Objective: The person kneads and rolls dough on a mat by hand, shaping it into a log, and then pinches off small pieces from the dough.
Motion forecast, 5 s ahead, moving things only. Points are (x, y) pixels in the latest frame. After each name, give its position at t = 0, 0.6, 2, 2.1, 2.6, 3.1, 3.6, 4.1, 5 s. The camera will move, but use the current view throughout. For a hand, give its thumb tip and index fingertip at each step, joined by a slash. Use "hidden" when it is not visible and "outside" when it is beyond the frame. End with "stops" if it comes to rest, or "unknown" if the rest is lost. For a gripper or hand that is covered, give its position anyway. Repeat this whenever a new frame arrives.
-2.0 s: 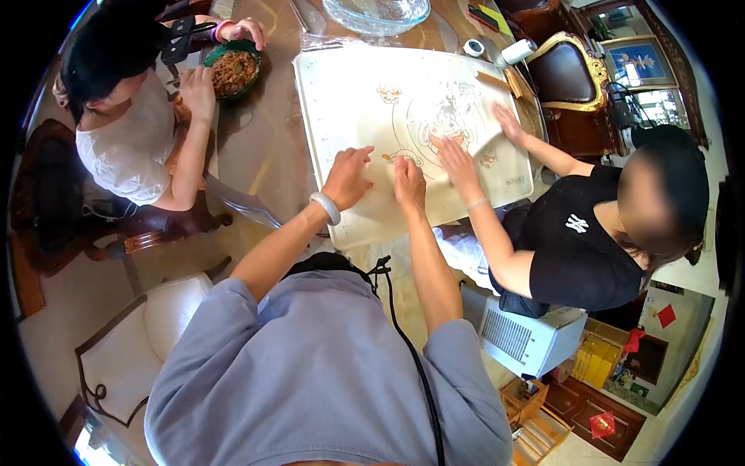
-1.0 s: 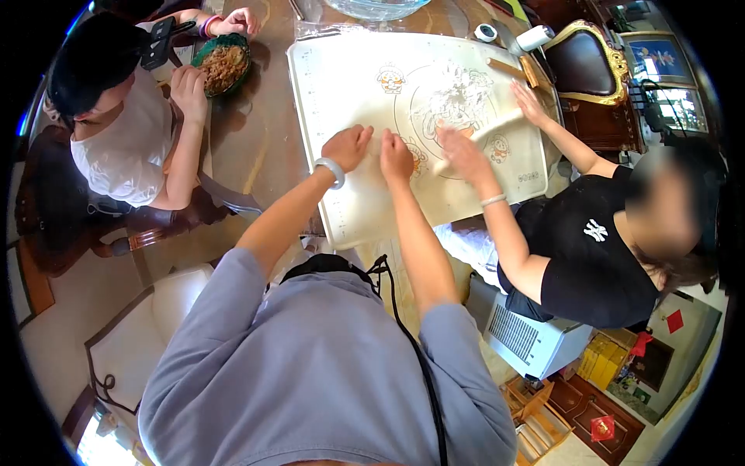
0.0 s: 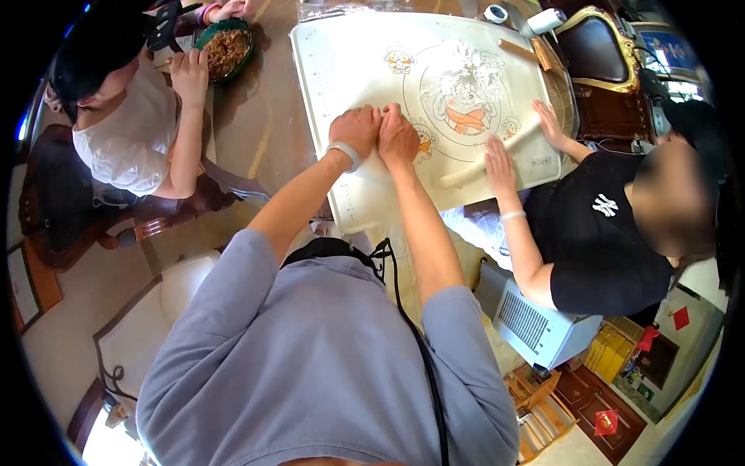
large lump of white dough: (372, 157) (361, 162) (339, 160) (339, 153) (338, 155) (351, 164) (351, 153) (339, 157) (350, 181)
left hand: (375, 115)/(368, 122) (363, 135)/(361, 133) (334, 161)/(322, 148) (335, 153)/(325, 141) (330, 143)/(322, 141) (350, 147)/(347, 143) (340, 125)/(337, 124) (344, 169)/(335, 142) (355, 190)/(351, 157)
right hand: (380, 110)/(387, 113) (359, 135)/(364, 121) (332, 134)/(340, 136) (334, 128)/(342, 133) (333, 113)/(343, 126) (355, 138)/(355, 130) (346, 115)/(354, 124) (343, 138)/(347, 138) (348, 161)/(348, 152)

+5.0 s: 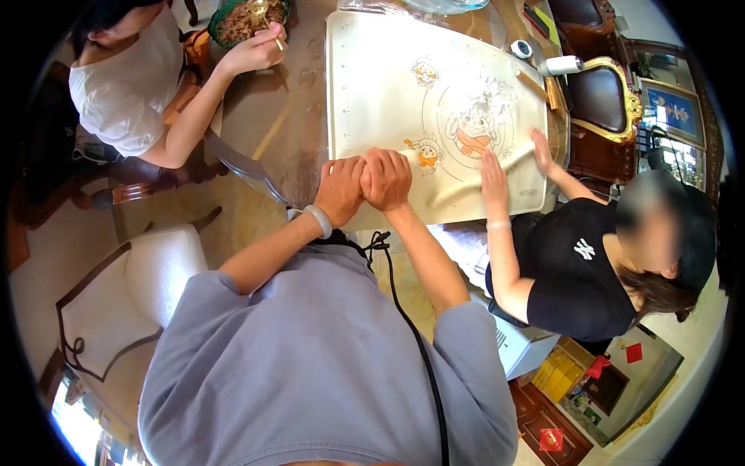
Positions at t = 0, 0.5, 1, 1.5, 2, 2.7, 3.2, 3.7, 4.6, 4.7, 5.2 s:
large lump of white dough: (362, 184) (362, 163) (379, 177) (371, 174) (369, 171) (389, 164) (355, 155) (356, 137) (345, 137) (345, 135) (357, 133)
left hand: (362, 193)/(367, 159) (368, 169)/(355, 146) (370, 197)/(371, 162) (370, 182)/(367, 154) (366, 182)/(368, 155) (370, 186)/(369, 154) (353, 158)/(359, 155) (353, 149)/(352, 131) (350, 152)/(350, 128) (349, 151)/(348, 127) (350, 140)/(355, 121)
right hand: (366, 164)/(368, 156) (362, 126)/(368, 135) (373, 170)/(374, 159) (378, 147)/(379, 147) (375, 153)/(379, 155) (386, 151)/(429, 164) (368, 131)/(386, 119) (377, 115)/(394, 110) (347, 109)/(378, 98) (345, 110)/(377, 100) (365, 105)/(401, 90)

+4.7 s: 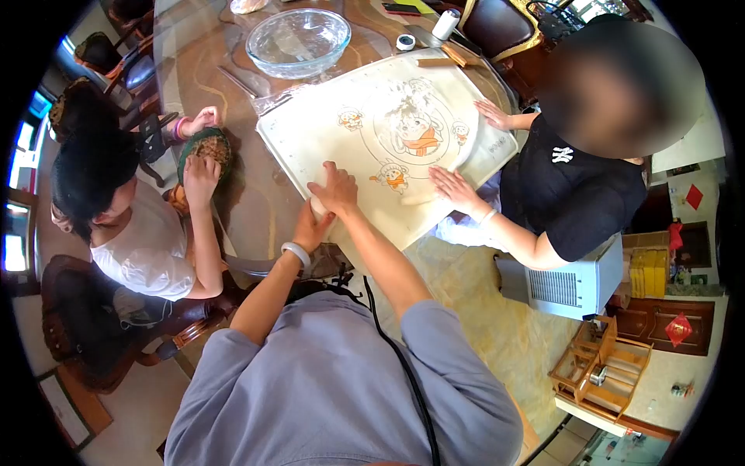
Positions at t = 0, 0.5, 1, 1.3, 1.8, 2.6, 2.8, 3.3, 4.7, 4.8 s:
large lump of white dough: (322, 204) (325, 197) (323, 213) (327, 167) (331, 162) (339, 164) (330, 183) (328, 161) (325, 184) (324, 199)
left hand: (332, 213)/(321, 197) (322, 205)/(320, 190) (309, 213)/(312, 196) (298, 174)/(307, 173) (326, 201)/(317, 171) (326, 210)/(325, 186) (322, 221)/(326, 198) (319, 211)/(321, 183) (328, 234)/(328, 207) (330, 239)/(331, 214)
right hand: (310, 187)/(327, 165) (315, 175)/(332, 148) (327, 198)/(332, 187) (332, 154)/(342, 149) (304, 137)/(320, 135) (318, 124)/(326, 140) (307, 164)/(315, 162) (307, 132)/(315, 139) (306, 170)/(316, 169) (307, 186)/(314, 181)

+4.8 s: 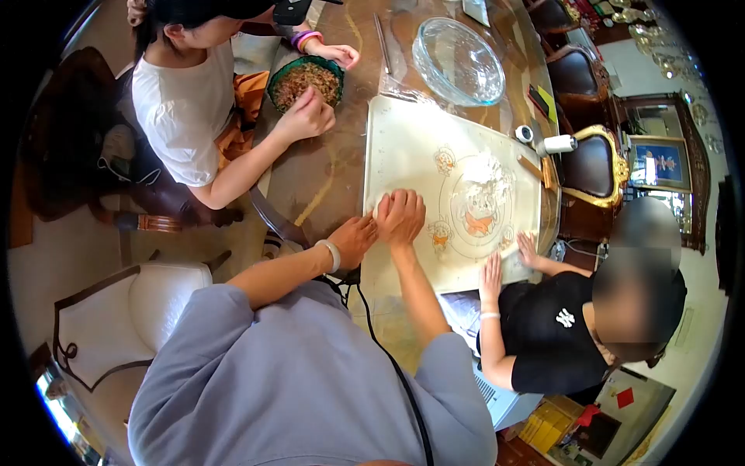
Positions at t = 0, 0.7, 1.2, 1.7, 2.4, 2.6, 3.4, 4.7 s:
large lump of white dough: (390, 218) (390, 195) (399, 205) (400, 194) (395, 204) (395, 194) (393, 202) (396, 201)
left hand: (361, 247)/(378, 228) (365, 242)/(380, 220) (412, 197)/(410, 185) (421, 165)/(410, 166) (397, 192)/(405, 178) (404, 175)/(407, 168) (400, 189)/(403, 180) (402, 179)/(397, 176)
right hand: (386, 195)/(394, 195) (399, 168)/(400, 168) (406, 188)/(411, 183) (419, 162)/(419, 173) (411, 186)/(416, 180) (418, 174)/(421, 169) (402, 189)/(407, 186) (413, 179)/(416, 172)

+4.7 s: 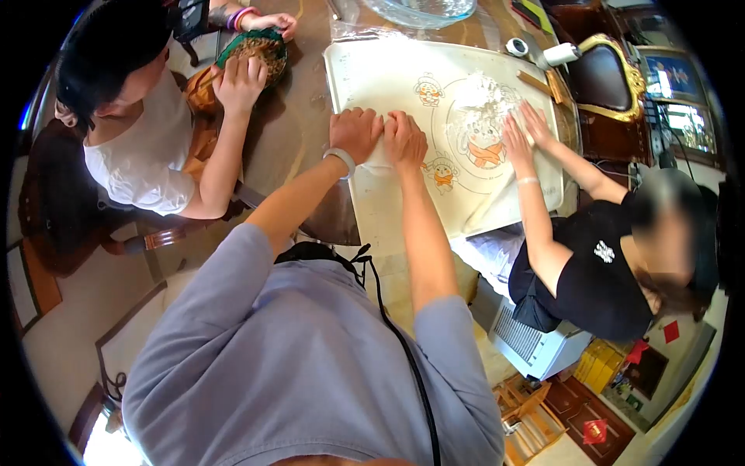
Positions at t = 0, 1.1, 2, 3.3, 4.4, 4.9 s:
large lump of white dough: (377, 150) (382, 179) (383, 176) (386, 181) (392, 190) (389, 211)
left hand: (377, 125)/(372, 122) (368, 147)/(369, 149) (382, 145)/(375, 148) (384, 146)/(380, 150) (395, 149)/(388, 151) (393, 196)/(393, 184)
right hand: (390, 121)/(393, 112) (410, 148)/(406, 143) (396, 120)/(395, 138) (392, 128)/(394, 136) (409, 142)/(410, 145) (400, 197)/(400, 185)

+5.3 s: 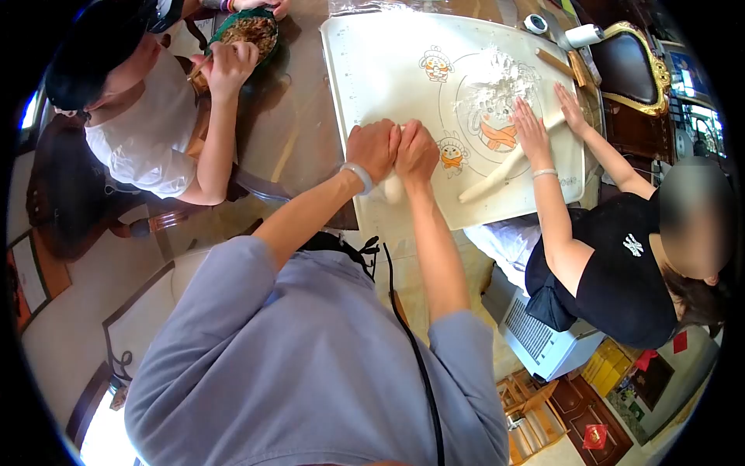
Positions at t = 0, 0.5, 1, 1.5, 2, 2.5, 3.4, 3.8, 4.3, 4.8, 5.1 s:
large lump of white dough: (392, 172) (389, 199) (389, 183) (391, 184) (391, 188) (392, 188) (396, 172) (388, 192) (394, 165) (382, 163) (380, 169)
left hand: (396, 129)/(389, 136) (389, 159)/(386, 164) (394, 142)/(389, 148) (391, 137)/(386, 154) (391, 157)/(392, 152) (406, 145)/(395, 144) (400, 132)/(396, 131) (335, 162)/(343, 166) (378, 138)/(373, 138) (390, 127)/(376, 125) (390, 124)/(381, 125)
right hand: (404, 122)/(405, 130) (405, 162)/(401, 168) (403, 146)/(405, 138) (416, 144)/(405, 156) (402, 163)/(403, 147) (415, 140)/(400, 151) (406, 130)/(409, 131) (386, 193)/(412, 170) (404, 184)/(415, 174) (400, 136)/(399, 133) (399, 131)/(400, 135)

